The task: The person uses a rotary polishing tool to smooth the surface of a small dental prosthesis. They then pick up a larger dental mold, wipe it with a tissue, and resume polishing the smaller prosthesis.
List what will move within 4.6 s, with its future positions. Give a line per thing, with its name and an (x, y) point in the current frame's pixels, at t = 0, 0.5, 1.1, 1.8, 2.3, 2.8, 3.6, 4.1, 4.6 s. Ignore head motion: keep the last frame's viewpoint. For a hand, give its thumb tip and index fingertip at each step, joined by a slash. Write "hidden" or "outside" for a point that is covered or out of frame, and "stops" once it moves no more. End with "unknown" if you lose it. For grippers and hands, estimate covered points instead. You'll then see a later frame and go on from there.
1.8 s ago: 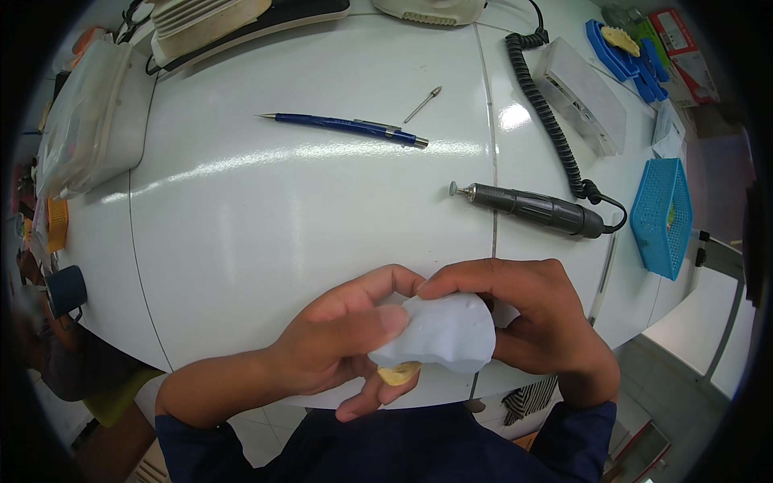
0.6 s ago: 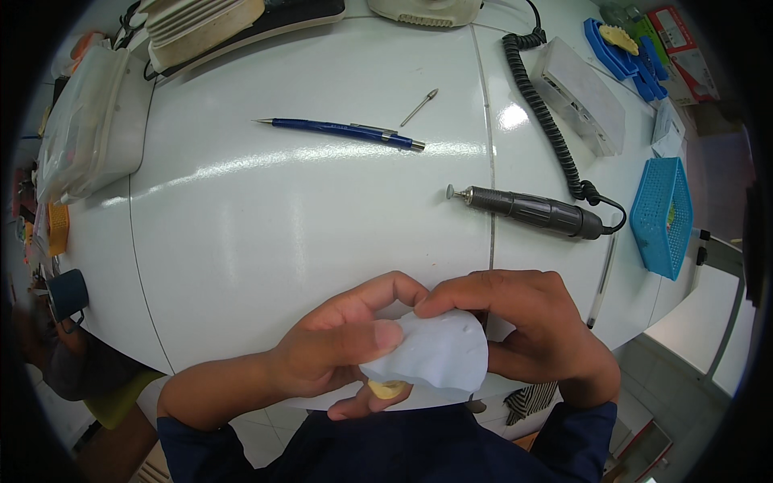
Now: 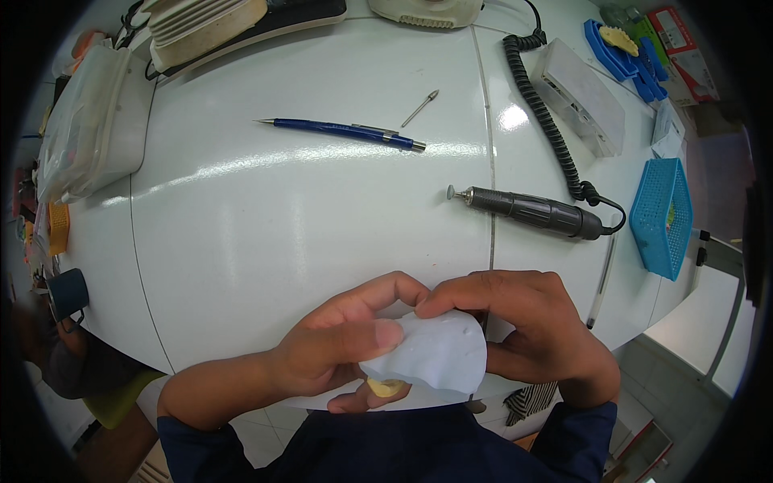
pale blue dental mold: (431, 350) (427, 352) (415, 363) (400, 379) (401, 380) (437, 290) (449, 284) (447, 268) (447, 268)
yellow dental arch model: (385, 388) (383, 384) (368, 386) (352, 387) (353, 389) (400, 332) (402, 272) (413, 305) (405, 305)
left hand: (393, 325)/(431, 317) (390, 323)/(430, 317) (385, 320)/(440, 318) (379, 337)/(430, 344) (383, 333)/(432, 335) (392, 297)/(425, 255) (375, 303)/(413, 233) (389, 313)/(432, 271) (412, 335)/(434, 274)
right hand: (447, 361)/(424, 307) (446, 365)/(423, 305) (441, 389)/(419, 313) (437, 415)/(417, 337) (437, 406)/(414, 333) (432, 342)/(436, 287) (478, 299)/(456, 265) (466, 318)/(466, 289) (461, 317)/(449, 298)

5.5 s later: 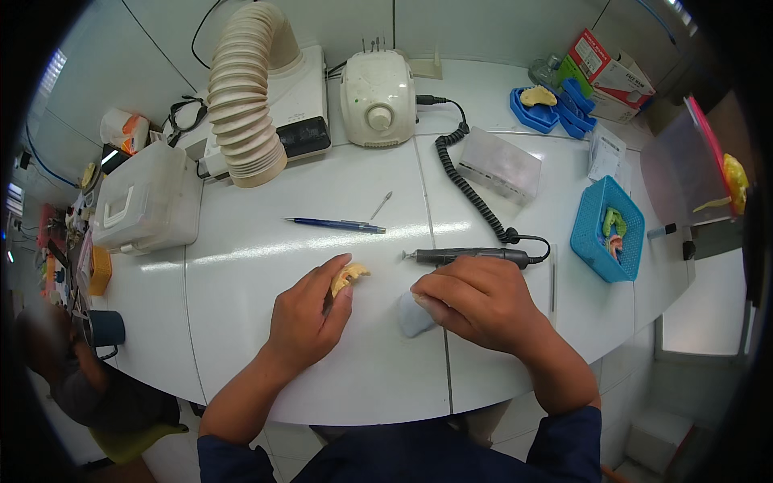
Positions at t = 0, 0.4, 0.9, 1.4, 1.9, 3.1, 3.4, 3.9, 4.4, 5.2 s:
yellow dental arch model: (347, 274) (327, 260) stops
dark gray rotary polishing handpiece: (471, 256) (471, 256) (471, 256) (471, 256) (472, 241) (471, 293) (471, 296) stops
small tooth-colored dental crown: hidden hidden (391, 302) (404, 302) (394, 301) (405, 328) (405, 331) (407, 335) stops
left hand: (348, 291)/(349, 259) (320, 256)/(322, 239) (384, 301)/(390, 290) (387, 311)/(393, 300) (386, 316)/(381, 297) (393, 336)/(394, 323) (395, 339)/(396, 326) (400, 346)/(394, 331) unknown
right hand: (428, 301)/(427, 289) (423, 299)/(418, 291) (428, 307)/(415, 301) (434, 297)/(422, 286) (440, 258)/(443, 233) (420, 325)/(445, 305) (420, 327)/(448, 311) (419, 332)/(447, 315) (420, 337)/(445, 319) unknown

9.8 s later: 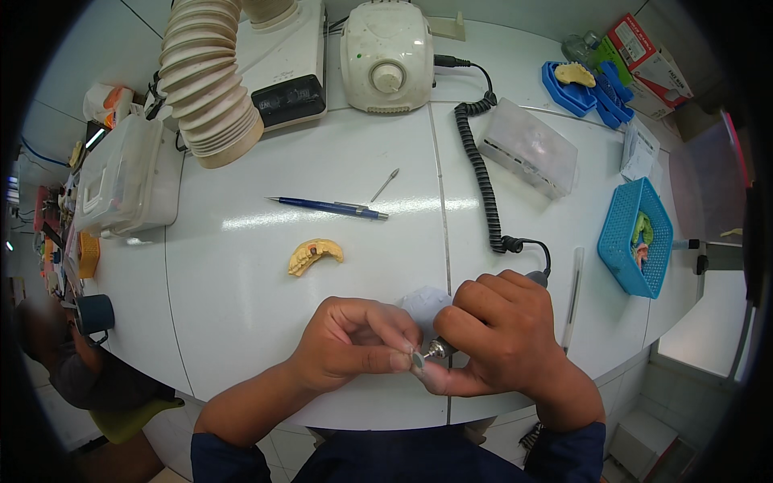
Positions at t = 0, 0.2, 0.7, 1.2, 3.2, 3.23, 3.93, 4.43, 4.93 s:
right hand: (423, 355)/(460, 338) (424, 354)/(458, 336) (424, 354)/(459, 337) (428, 353)/(464, 337) (426, 352)/(460, 336) (425, 352)/(460, 336) (426, 354)/(456, 332) (424, 353)/(454, 319) (426, 354)/(452, 320)

